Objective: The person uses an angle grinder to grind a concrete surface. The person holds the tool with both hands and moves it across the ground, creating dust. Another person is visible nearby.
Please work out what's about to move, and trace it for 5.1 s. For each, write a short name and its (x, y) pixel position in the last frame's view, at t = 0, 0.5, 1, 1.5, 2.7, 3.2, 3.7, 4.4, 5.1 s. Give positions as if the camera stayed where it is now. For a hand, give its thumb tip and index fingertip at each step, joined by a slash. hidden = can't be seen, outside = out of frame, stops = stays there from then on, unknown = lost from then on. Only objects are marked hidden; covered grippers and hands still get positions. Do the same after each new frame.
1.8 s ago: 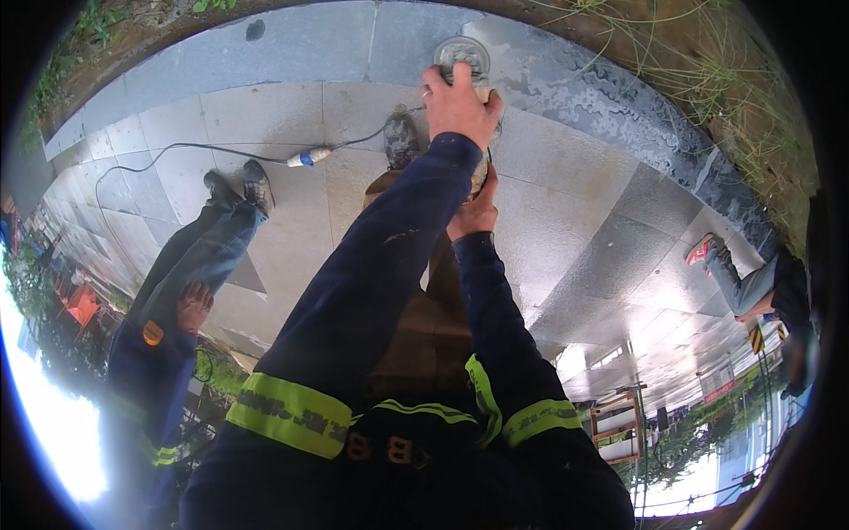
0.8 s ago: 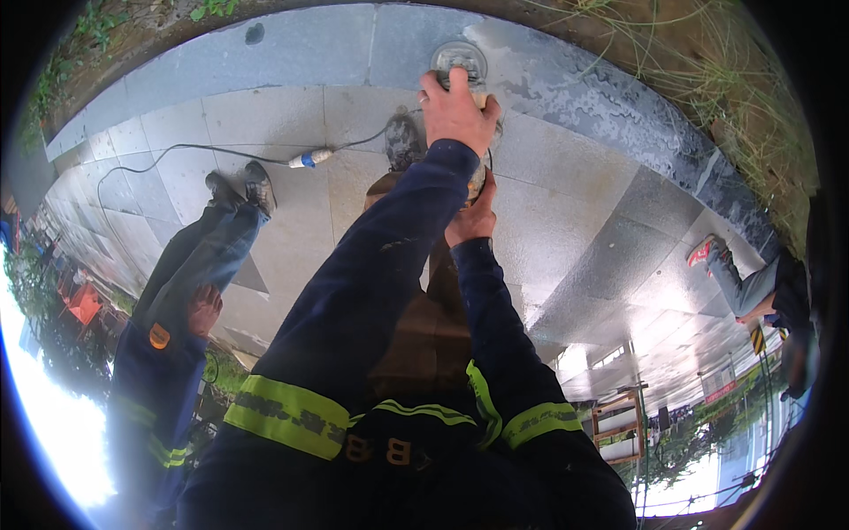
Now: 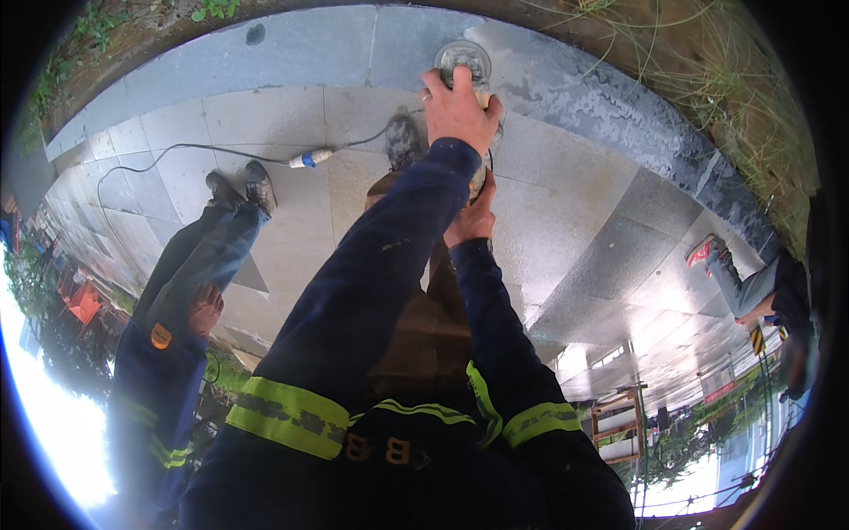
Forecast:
corded angle grinder: (472, 109) (478, 105) (478, 94) (481, 104) (482, 95) (490, 93) (485, 98) (502, 93) (515, 82)
left hand: (488, 100)/(459, 73) (498, 93)/(471, 68) (498, 85)/(469, 59) (498, 91)/(469, 65) (507, 84)/(477, 58) (509, 85)/(479, 57) (503, 87)/(474, 62) (521, 82)/(492, 54) (531, 76)/(504, 47)
right hand: (444, 193)/(488, 168) (451, 186)/(496, 162) (453, 185)/(497, 156) (461, 190)/(499, 159) (459, 176)/(508, 150) (466, 181)/(507, 153) (467, 184)/(505, 154) (470, 172)/(516, 149) (472, 164)/(523, 146)

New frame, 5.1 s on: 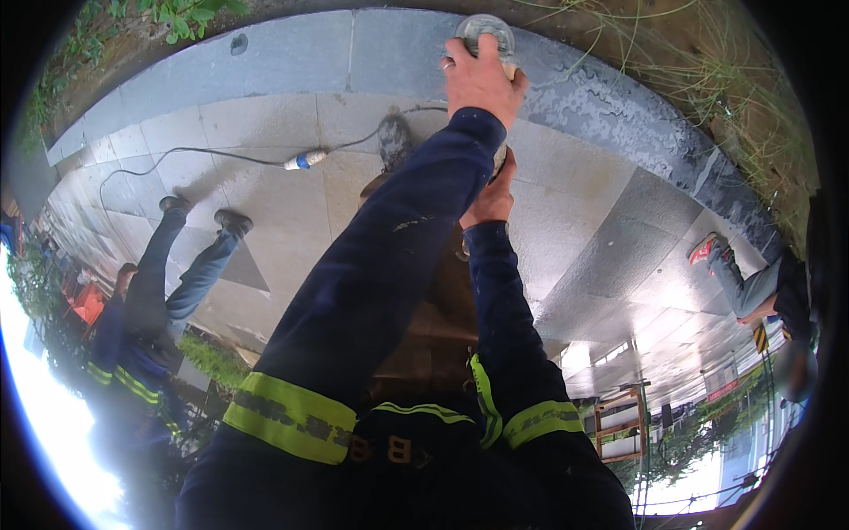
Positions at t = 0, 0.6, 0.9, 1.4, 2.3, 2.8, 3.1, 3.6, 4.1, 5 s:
corded angle grinder: (497, 81) (482, 90) (478, 85) (477, 92) (465, 90) (461, 111) (465, 99) (460, 113) (466, 106) (449, 119)
left hand: (513, 74)/(484, 46) (504, 82)/(474, 55) (503, 82)/(473, 54) (494, 80)/(463, 53) (486, 84)/(453, 58) (483, 97)/(452, 73) (486, 90)/(457, 67) (481, 97)/(451, 77) (481, 97)/(451, 75) (471, 106)/(439, 84)
right hand: (454, 166)/(508, 146) (446, 176)/(499, 152) (447, 174)/(497, 150) (455, 180)/(497, 150) (447, 188)/(489, 153) (448, 197)/(489, 163) (447, 191)/(490, 158) (449, 203)/(488, 166) (447, 202)/(486, 168) (442, 213)/(477, 174)

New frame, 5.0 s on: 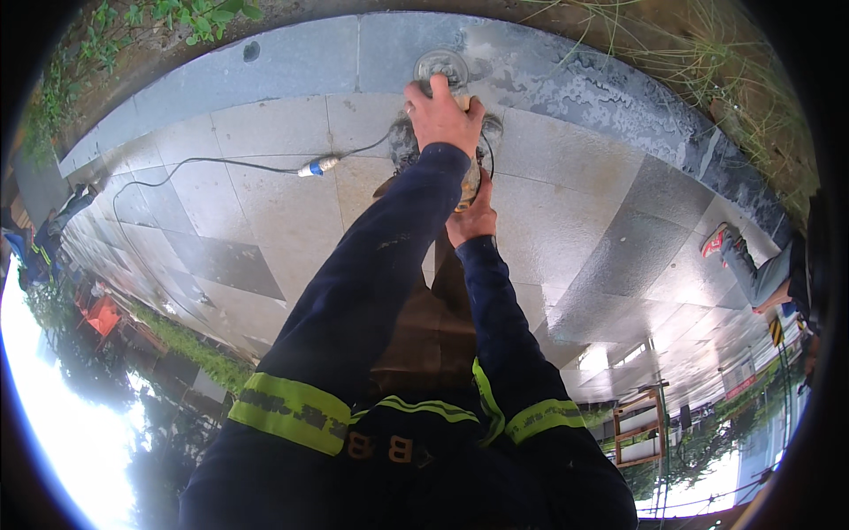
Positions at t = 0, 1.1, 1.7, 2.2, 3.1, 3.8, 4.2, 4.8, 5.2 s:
corded angle grinder: (455, 115) (455, 124) (464, 118) (455, 125) (465, 130) (468, 145) (474, 156) (456, 155) (453, 155)
left hand: (474, 101)/(443, 81) (476, 111)/(447, 92) (482, 112)/(453, 88) (475, 114)/(445, 92) (483, 121)/(454, 95) (485, 138)/(458, 112) (491, 150)/(466, 122) (477, 149)/(451, 123) (471, 145)/(442, 121)
right hand: (453, 207)/(485, 168) (447, 207)/(483, 175) (452, 208)/(486, 174) (448, 211)/(481, 175) (450, 213)/(485, 178) (450, 227)/(482, 195) (447, 225)/(484, 202) (440, 231)/(473, 203) (441, 232)/(472, 200)

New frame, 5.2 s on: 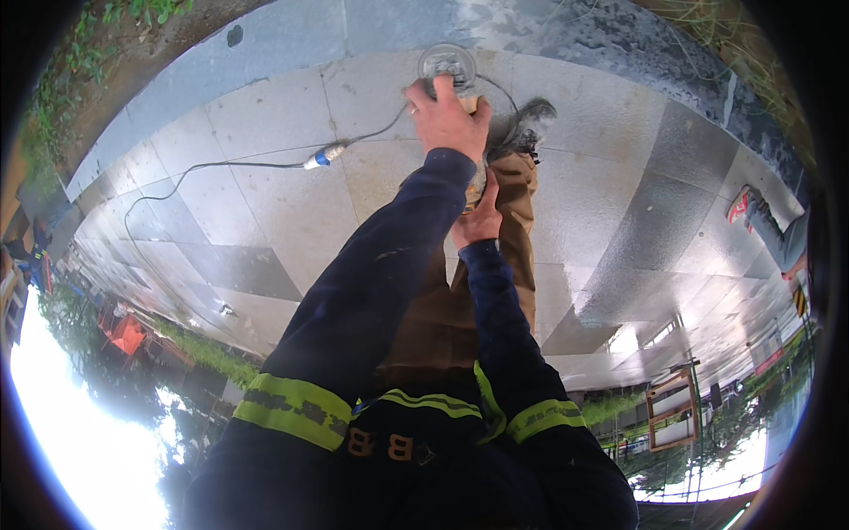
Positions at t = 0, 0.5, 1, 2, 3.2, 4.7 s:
corded angle grinder: (462, 114) (459, 107) (465, 114) (492, 119) (487, 118) (495, 113)
left hand: (480, 99)/(444, 75) (479, 99)/(445, 73) (482, 104)/(450, 78) (510, 109)/(481, 79) stops
right hand: (458, 203)/(489, 164) (456, 205)/(488, 164) (459, 204)/(492, 166) (467, 198)/(510, 172) stops

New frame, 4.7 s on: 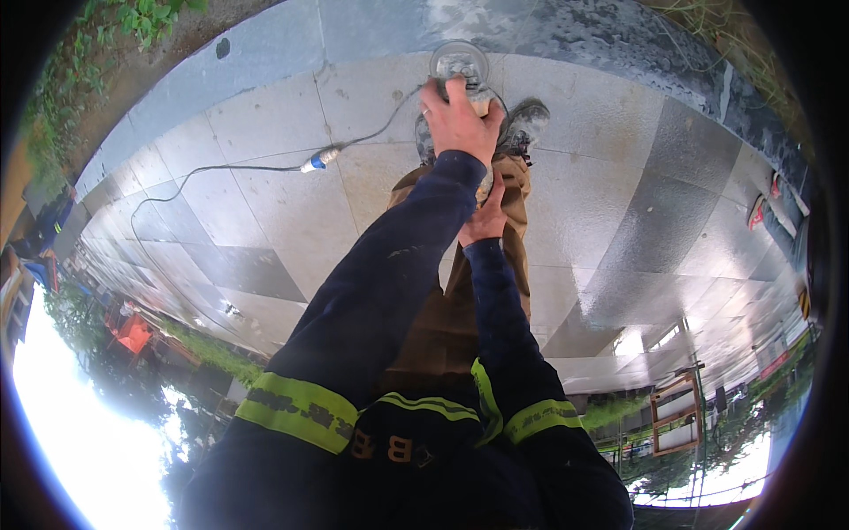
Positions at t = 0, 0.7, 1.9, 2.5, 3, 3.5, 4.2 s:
left hand: (489, 107)/(456, 82) (479, 104)/(444, 79) (506, 104)/(475, 74) (499, 102)/(465, 77) (498, 87)/(460, 69) (491, 87)/(453, 72) (488, 80)/(451, 68)
right hand: (455, 198)/(495, 169) (457, 204)/(488, 168) (457, 189)/(507, 168) (471, 197)/(512, 167) (481, 195)/(512, 155) (487, 201)/(513, 156) (483, 195)/(508, 150)

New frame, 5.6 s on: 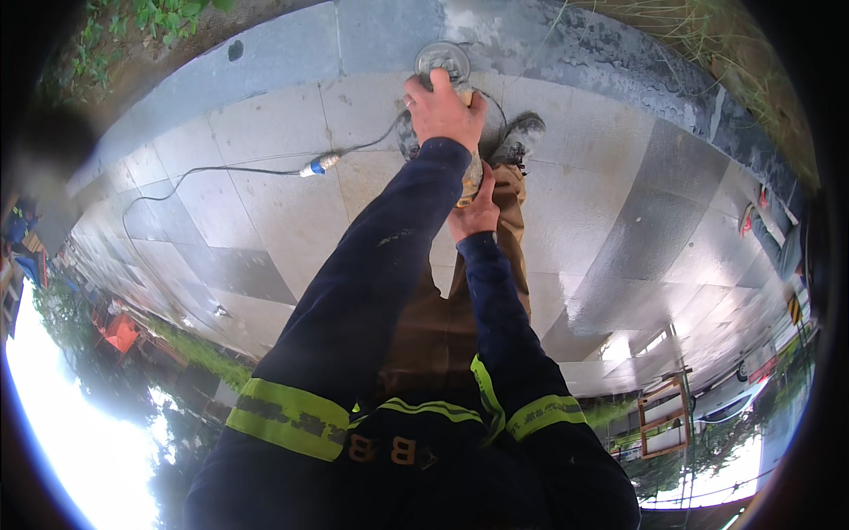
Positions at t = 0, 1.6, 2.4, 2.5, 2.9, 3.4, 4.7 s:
corded angle grinder: (456, 109) (473, 115) (462, 105) (459, 112) (452, 117) (462, 121) (473, 113)
left hand: (479, 99)/(445, 80) (486, 106)/(454, 82) (480, 100)/(448, 80) (483, 102)/(451, 80) (474, 104)/(439, 83) (478, 111)/(445, 89) (494, 99)/(462, 75)

